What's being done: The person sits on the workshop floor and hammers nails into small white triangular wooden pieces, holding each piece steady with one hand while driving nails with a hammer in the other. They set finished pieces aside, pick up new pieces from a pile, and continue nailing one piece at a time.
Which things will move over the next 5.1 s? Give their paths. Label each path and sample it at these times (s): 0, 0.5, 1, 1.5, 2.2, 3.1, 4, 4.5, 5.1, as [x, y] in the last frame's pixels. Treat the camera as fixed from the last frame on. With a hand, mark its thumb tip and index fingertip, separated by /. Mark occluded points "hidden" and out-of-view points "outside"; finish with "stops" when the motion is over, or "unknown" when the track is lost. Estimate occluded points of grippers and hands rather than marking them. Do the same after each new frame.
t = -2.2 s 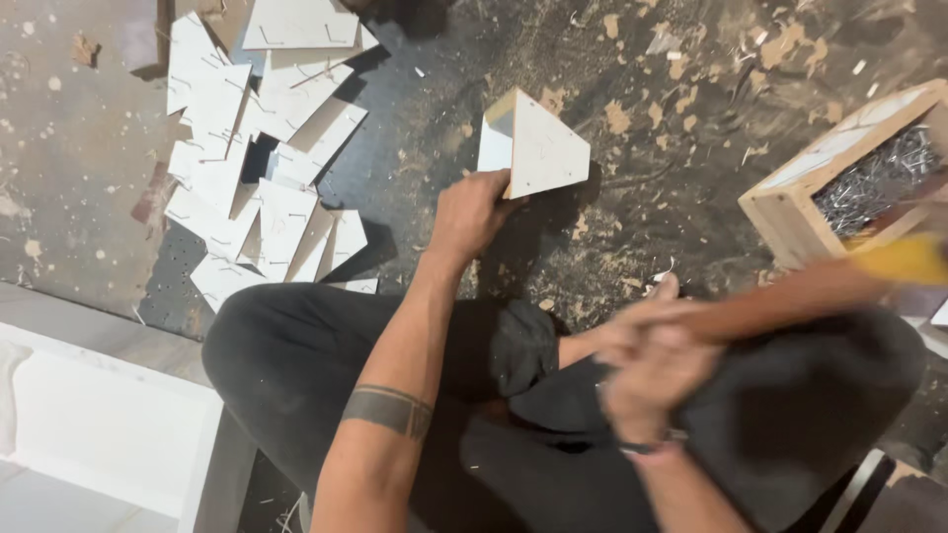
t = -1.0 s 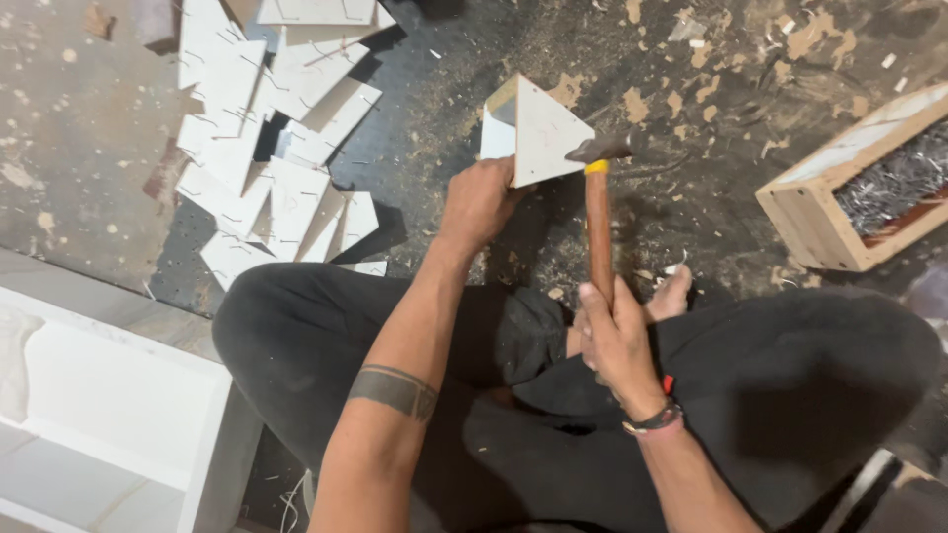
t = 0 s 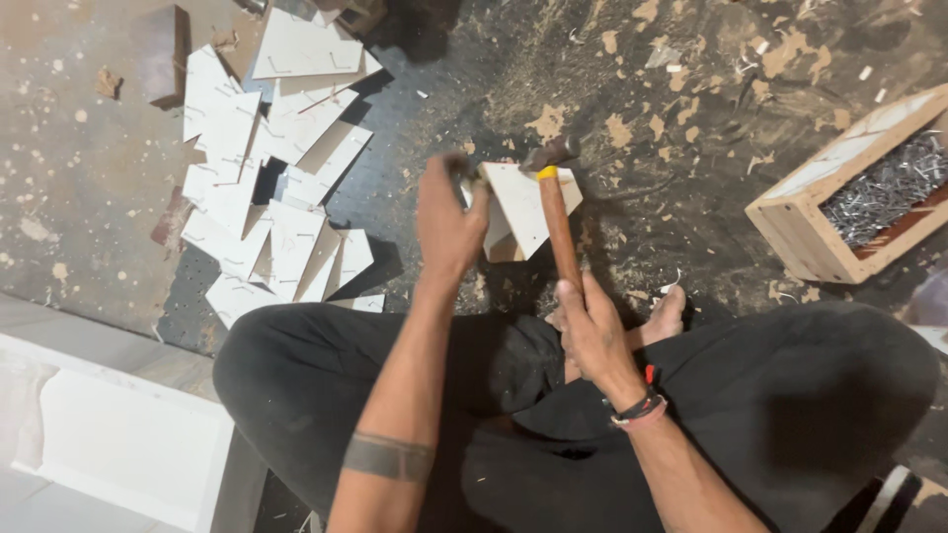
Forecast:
hammer with wooden handle and yellow band: [561, 237] [576, 218] [635, 199] [686, 176] [560, 226] [702, 201] stops
tapered white and purple wooden box: [521, 210] [527, 215] [532, 219] [535, 216] [528, 212] [617, 260] [624, 253] [591, 257] [601, 266]
left hand: [481, 184]/[465, 157] [499, 197]/[489, 171] [502, 201]/[497, 177] [501, 196]/[496, 174] [502, 198]/[498, 169] [588, 253]/[599, 220] [573, 217]/[586, 205] [549, 202]/[572, 208] [575, 224]/[582, 204]
right hand: [562, 282]/[558, 288] [598, 278]/[588, 287] [647, 270]/[628, 287] [657, 266]/[639, 272] [576, 268]/[579, 277] [664, 251]/[660, 214] [677, 257]/[684, 207] [619, 286]/[659, 209] [677, 251]/[646, 218]

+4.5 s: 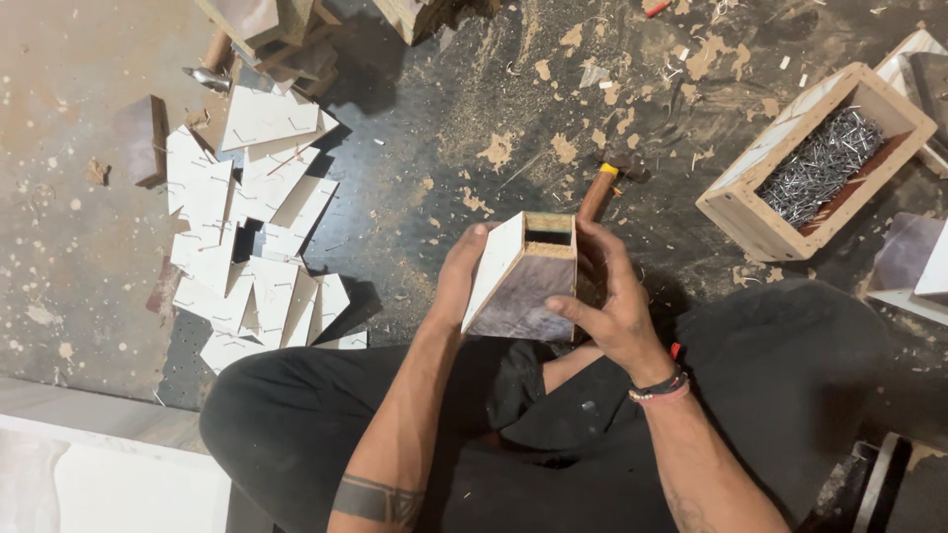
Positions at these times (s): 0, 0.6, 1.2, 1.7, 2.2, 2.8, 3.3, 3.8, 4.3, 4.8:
tapered white and purple wooden box: [526, 277] [536, 284] [539, 323] [537, 325] [538, 319] [550, 275] [584, 262] [587, 279] [587, 291] [525, 252]
left hand: [480, 227]/[510, 229] [497, 246]/[515, 224] [503, 263]/[529, 255] [505, 261]/[530, 257] [502, 257]/[533, 251] [556, 334]/[548, 242] [562, 325]/[551, 219] [567, 331]/[574, 245] [573, 320]/[559, 232] [469, 222]/[496, 229]
right hand: [548, 303]/[579, 219] [601, 260]/[576, 229] [585, 276]/[554, 262] [580, 286]/[561, 274] [581, 284]/[560, 265] [609, 260]/[595, 226] [644, 256]/[647, 215] [645, 251]/[618, 230] [618, 264]/[589, 256] [595, 261]/[577, 285]

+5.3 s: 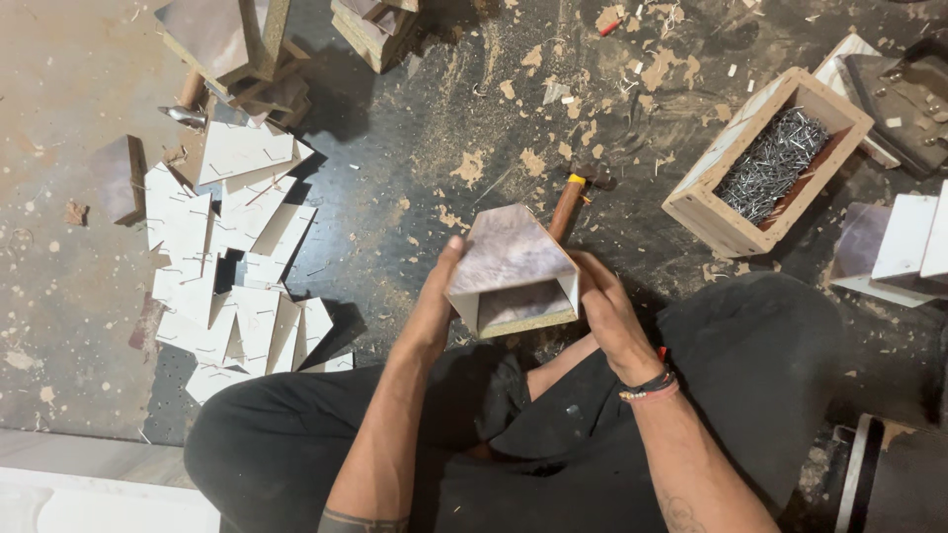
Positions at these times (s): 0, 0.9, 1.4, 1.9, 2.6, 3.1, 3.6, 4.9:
tapered white and purple wooden box: [512, 271] outside outside hidden hidden hidden hidden hidden
thick purple marbled trapezoid block: [207, 36] [207, 36] [207, 36] [207, 36] [207, 36] outside [403, 127] [414, 181]
thick purple marbled trapezoid block: hidden hidden hidden outside outside outside [475, 96] [496, 152]
left hand: [454, 244]/[473, 247] outside [885, 353]/[910, 332] outside/[828, 505] [272, 70]/outside [248, 63]/outside [410, 194]/[430, 141] [337, 247]/[328, 219]
right hand: [576, 279]/[550, 260] [932, 350]/outside outside [804, 216]/[880, 189] [406, 21]/outside outside [429, 116]/[434, 49] [470, 240]/[472, 211]

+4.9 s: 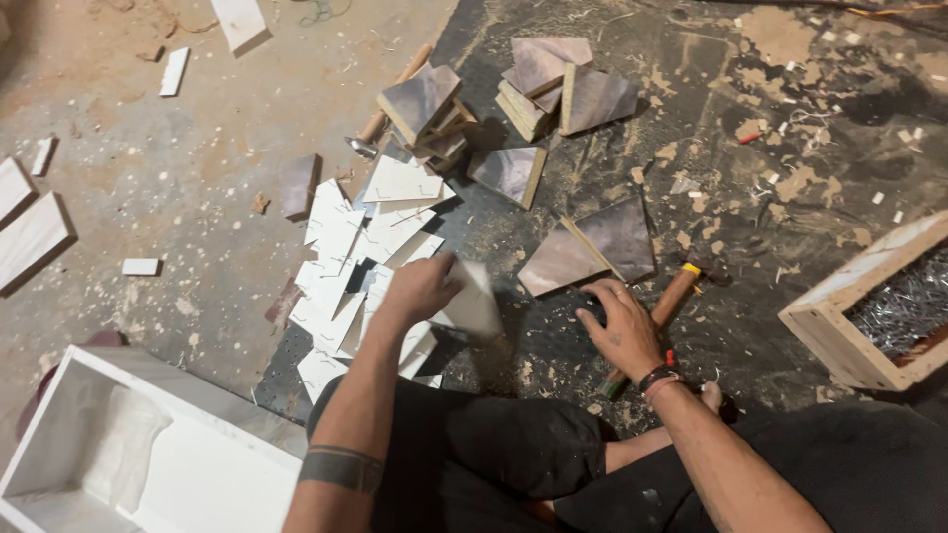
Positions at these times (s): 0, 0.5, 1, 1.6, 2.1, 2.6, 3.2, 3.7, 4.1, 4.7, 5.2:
thick purple marbled trapezoid block: [622, 237] [622, 237] [622, 237] [622, 237] [622, 237] [619, 238] [590, 321] [592, 312] [594, 304] [625, 318] [639, 335]
white trapezoid panel with nails: [468, 301] [548, 284] [546, 286] [543, 280] [543, 280] [545, 269] [544, 261] [589, 278] [629, 259] [655, 252] [648, 256]
white trapezoid panel with nails: hidden hidden hidden [509, 371] [514, 380] [520, 331] [534, 343] stops
white trapezoid panel with nails: hidden hidden hidden [477, 281] [443, 284] stops
left hand: [458, 287]/[456, 262] [511, 311]/[498, 279] [419, 336]/[428, 331] [452, 249]/[435, 224] [501, 369]/[532, 335] [544, 318]/[552, 269] [536, 285]/[534, 268] [555, 277]/[551, 257] [563, 283]/[551, 260] [598, 340]/[621, 292] [615, 321]/[610, 307]
right hand: [578, 311]/[585, 286] [568, 317]/[577, 289] [573, 318]/[580, 295] [556, 333]/[564, 290] [616, 317]/[625, 302] [624, 284]/[646, 253] [584, 332]/[593, 346] [634, 300]/[597, 296] [657, 293]/[654, 267] [669, 290]/[679, 269] [669, 293]/[674, 272]

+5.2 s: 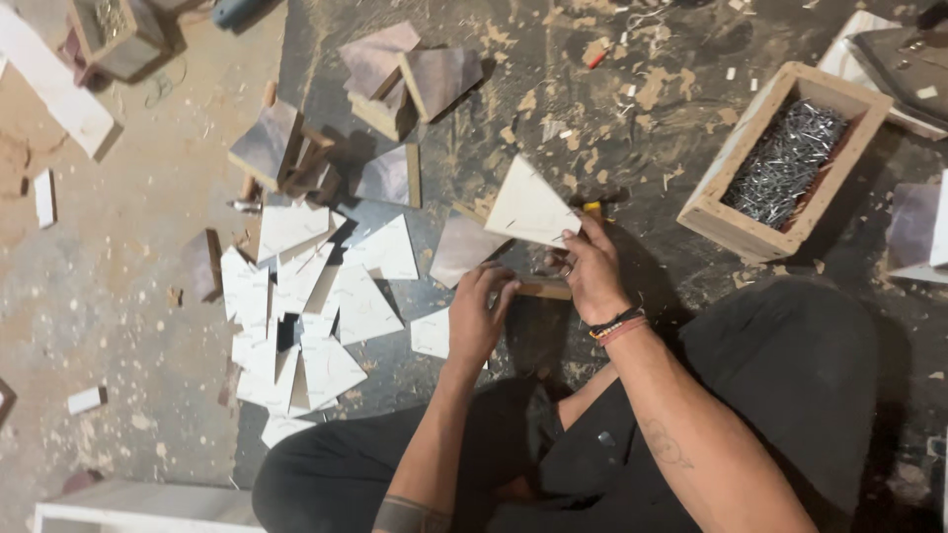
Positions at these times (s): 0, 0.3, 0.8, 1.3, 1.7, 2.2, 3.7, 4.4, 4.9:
hammer with wooden handle and yellow band: [594, 212] [594, 212] [594, 212] [594, 212] [594, 212] [594, 212] [594, 212] [594, 212] [579, 241]
thick purple marbled trapezoid block: [536, 287] [521, 283] [497, 284] [492, 283] [492, 279] [493, 278] [497, 280] [478, 273] hidden
white trapezoid panel with nails: [530, 206] [526, 219] [493, 243] [488, 251] [486, 246] [485, 243] [483, 245] [460, 241] [459, 239]
left hand: [518, 281]/[510, 269] [504, 275]/[490, 264] [482, 274]/[455, 246] [469, 283]/[466, 260] [467, 281]/[463, 260] [466, 281]/[460, 260] [476, 275]/[437, 245] [461, 267]/[453, 256] [463, 265]/[454, 254]
right hand: [566, 233]/[565, 210] [564, 236]/[560, 220] [529, 258]/[528, 239] [534, 266]/[539, 252] [534, 270]/[536, 261] [531, 264]/[532, 260] [525, 264]/[527, 261] [508, 254]/[510, 251] [586, 271]/[611, 229]

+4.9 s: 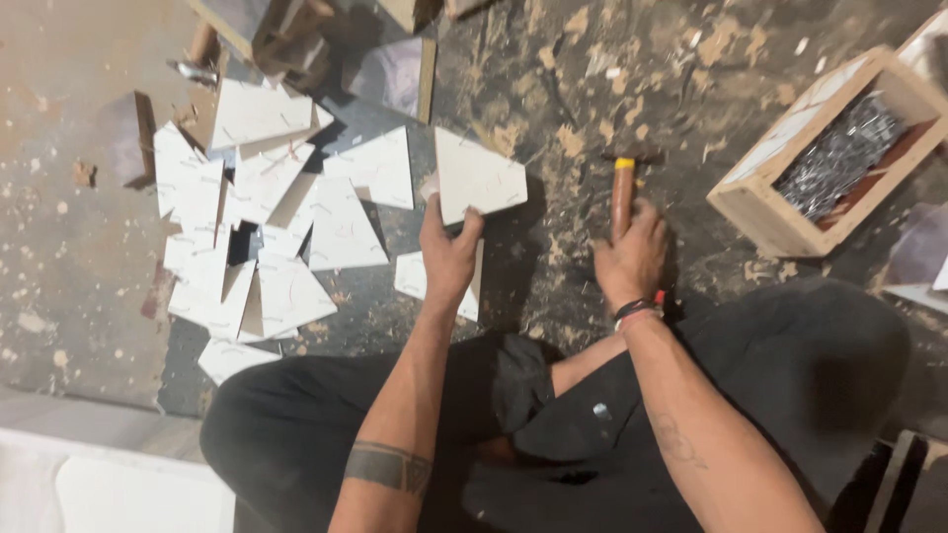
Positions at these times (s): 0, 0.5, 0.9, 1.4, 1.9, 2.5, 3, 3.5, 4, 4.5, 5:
hammer with wooden handle and yellow band: [622, 207] [588, 267] [582, 262] [583, 240] [578, 232] [664, 219] [676, 238] [675, 223] [552, 264] [566, 257] [558, 258]
left hand: [473, 208]/[461, 192] [476, 206]/[465, 194] [477, 206]/[462, 192] [476, 206]/[464, 188] [476, 208]/[461, 192] [467, 207]/[450, 190] [465, 206]/[447, 187] [462, 207]/[440, 184] [464, 208]/[440, 187] [454, 237]/[446, 195] [441, 240]/[445, 196]
right hand: [597, 237]/[638, 197] [595, 274]/[574, 276] [574, 293]/[575, 268] [584, 284]/[587, 257] [578, 277]/[576, 277] [617, 291]/[611, 267] [610, 291]/[616, 268] [615, 291]/[614, 272] [546, 304]/[546, 296] [554, 289]/[554, 286] [546, 294]/[545, 287]

